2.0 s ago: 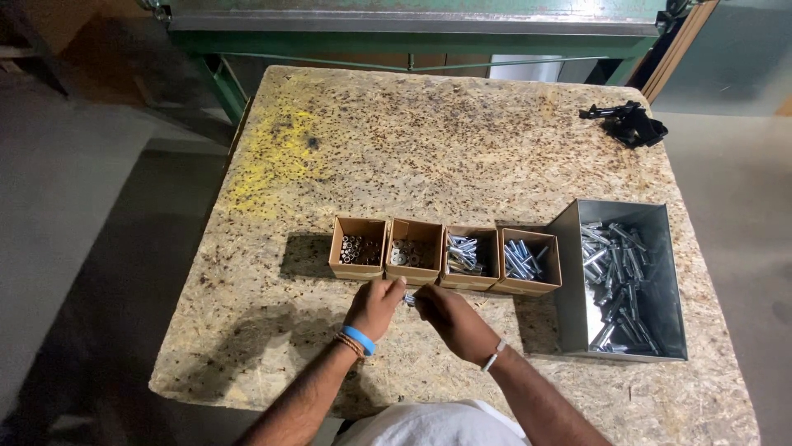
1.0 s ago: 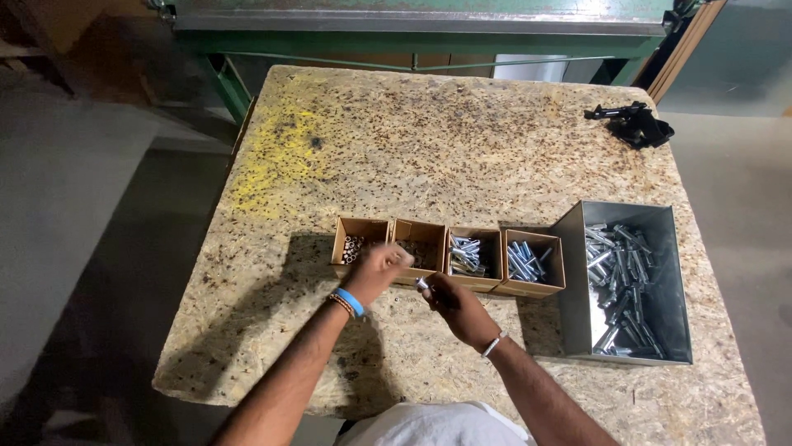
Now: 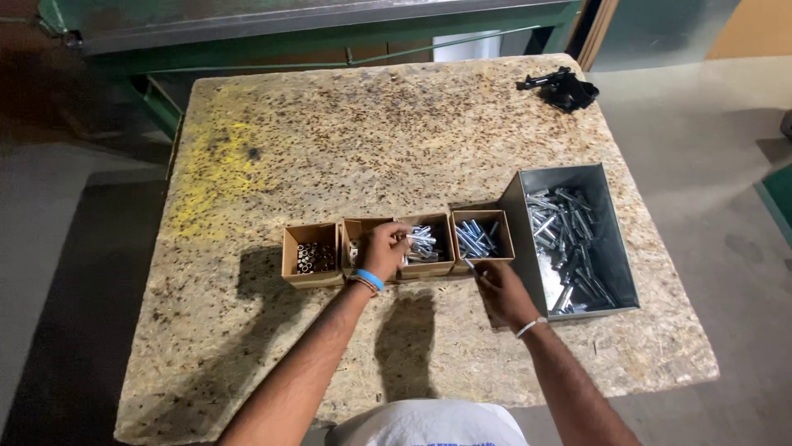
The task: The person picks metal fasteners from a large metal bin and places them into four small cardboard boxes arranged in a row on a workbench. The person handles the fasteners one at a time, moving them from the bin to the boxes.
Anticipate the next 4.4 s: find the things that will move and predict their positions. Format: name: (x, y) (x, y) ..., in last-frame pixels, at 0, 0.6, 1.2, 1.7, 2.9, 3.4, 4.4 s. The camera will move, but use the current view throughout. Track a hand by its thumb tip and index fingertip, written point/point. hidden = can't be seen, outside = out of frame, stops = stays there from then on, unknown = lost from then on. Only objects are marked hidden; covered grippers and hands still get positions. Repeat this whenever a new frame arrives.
silver anchor bolt: hidden hidden hidden (534, 271) (391, 319) (386, 317) (377, 292)
left hand: (411, 245)/(412, 228) (436, 272)/(431, 270) (457, 300)/(440, 309) (439, 310)/(432, 305) (377, 316)/(371, 324) (379, 302)/(372, 309) (368, 267)/(366, 303)
right hand: (474, 279)/(469, 272) (538, 247)/(539, 223) (567, 293)/(581, 295) (546, 265)/(543, 271) (399, 319)/(386, 317) (390, 320)/(382, 326) (378, 299)/(377, 300)

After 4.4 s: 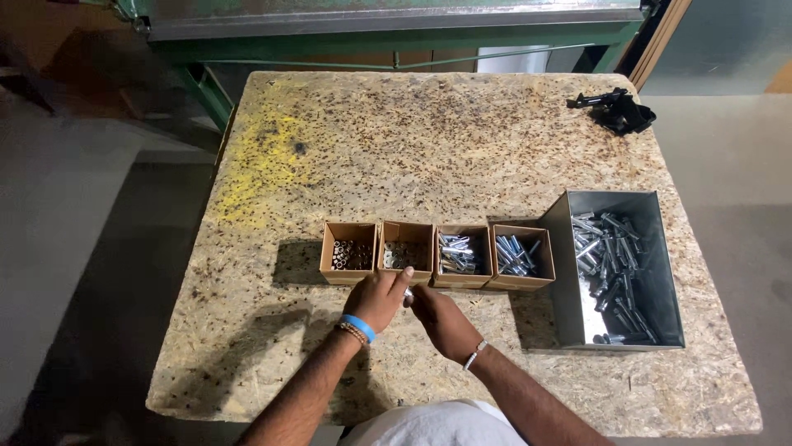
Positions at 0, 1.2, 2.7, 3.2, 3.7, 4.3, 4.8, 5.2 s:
silver anchor bolt: (410, 296) (434, 283) hidden hidden hidden hidden hidden hidden
silver anchor bolt: hidden hidden hidden hidden hidden (546, 305) (475, 305) (450, 309)
left hand: (404, 270)/(397, 305) (409, 259)/(409, 245) (452, 286)/(459, 272) (469, 309)/(476, 292) (454, 313)/(459, 292) (481, 326)/(482, 293) (472, 331)/(465, 337) (437, 305)/(444, 292)
right hand: (410, 303)/(408, 303) (442, 297)/(431, 285) (554, 269)/(554, 244) (605, 319)/(609, 318) (581, 327)/(590, 324) (560, 298)/(564, 285) (476, 300)/(465, 300) (454, 310)/(448, 324)

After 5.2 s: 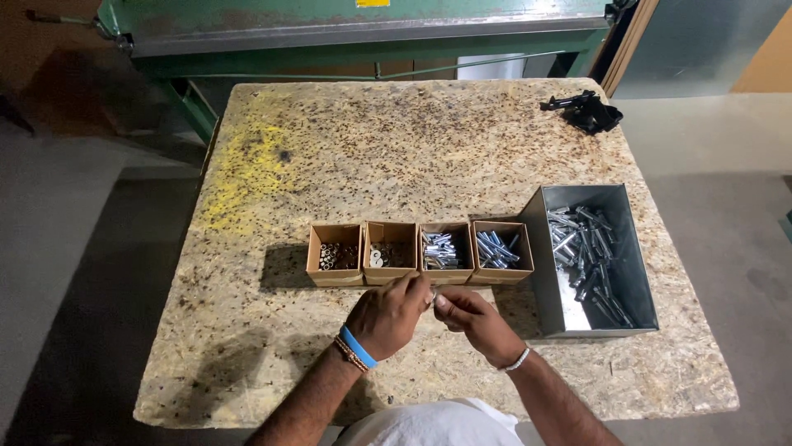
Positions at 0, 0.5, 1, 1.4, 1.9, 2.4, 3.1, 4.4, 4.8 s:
silver anchor bolt: (433, 299) (453, 303) (458, 301) (450, 299) (441, 292) (429, 295) (428, 288) (457, 284) (501, 273)
left hand: (420, 295)/(427, 282) (457, 294)/(433, 300) (464, 293)/(445, 293) (448, 288)/(440, 288) (435, 291)/(436, 291) (427, 273)/(410, 298) (384, 249)/(385, 272) (446, 271)/(444, 261) (436, 252)/(439, 238)
right hand: (437, 299)/(432, 313) (450, 307)/(438, 299) (452, 301)/(447, 307) (439, 296)/(433, 294) (441, 297)/(434, 300) (422, 299)/(423, 287) (423, 290)/(424, 282) (457, 284)/(450, 278) (506, 286)/(499, 278)

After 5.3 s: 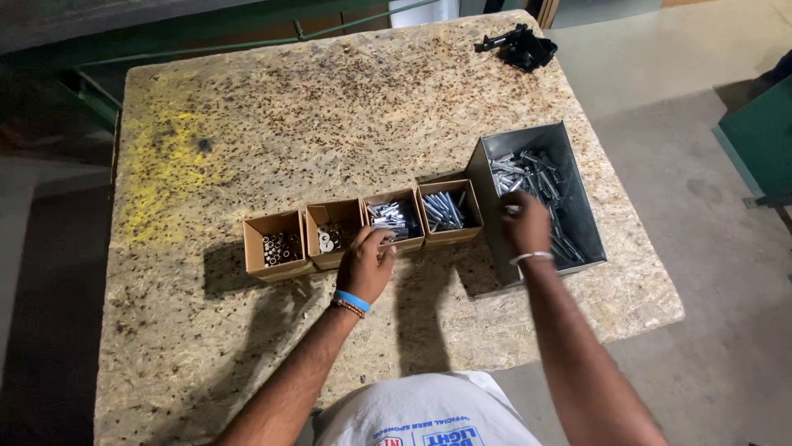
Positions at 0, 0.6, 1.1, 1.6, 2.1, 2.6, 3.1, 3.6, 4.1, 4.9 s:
silver anchor bolt: hidden hidden (492, 269) (416, 292) (392, 302) (381, 295) (377, 291) (376, 272) (398, 262) hidden
left hand: (392, 251)/(394, 238) (442, 272)/(446, 263) (437, 298)/(440, 268) (395, 302)/(400, 292) (379, 303)/(375, 298) (373, 301)/(359, 299) (347, 282)/(353, 293) (349, 254)/(346, 239) (379, 245)/(376, 225) (381, 244)/(385, 229)
right hand: (499, 219)/(500, 199) (547, 235)/(550, 241) (500, 266)/(508, 263) (414, 297)/(402, 269) (393, 309)/(392, 316) (386, 303)/(385, 309) (378, 301)/(379, 305) (379, 274)/(375, 281) (404, 264)/(394, 261) (461, 223)/(463, 207)

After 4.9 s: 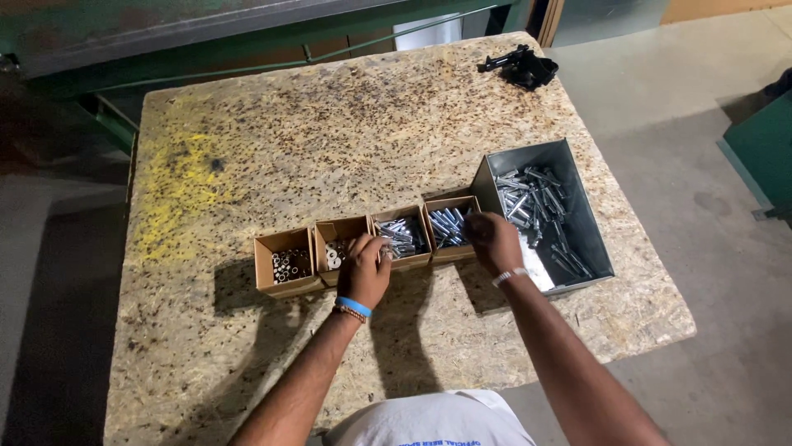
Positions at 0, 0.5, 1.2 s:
left hand: (386, 257)/(390, 242) (403, 276)/(408, 265) (423, 294)/(430, 285)
right hand: (466, 236)/(467, 220) (564, 250)/(564, 237) (570, 262)/(568, 265)

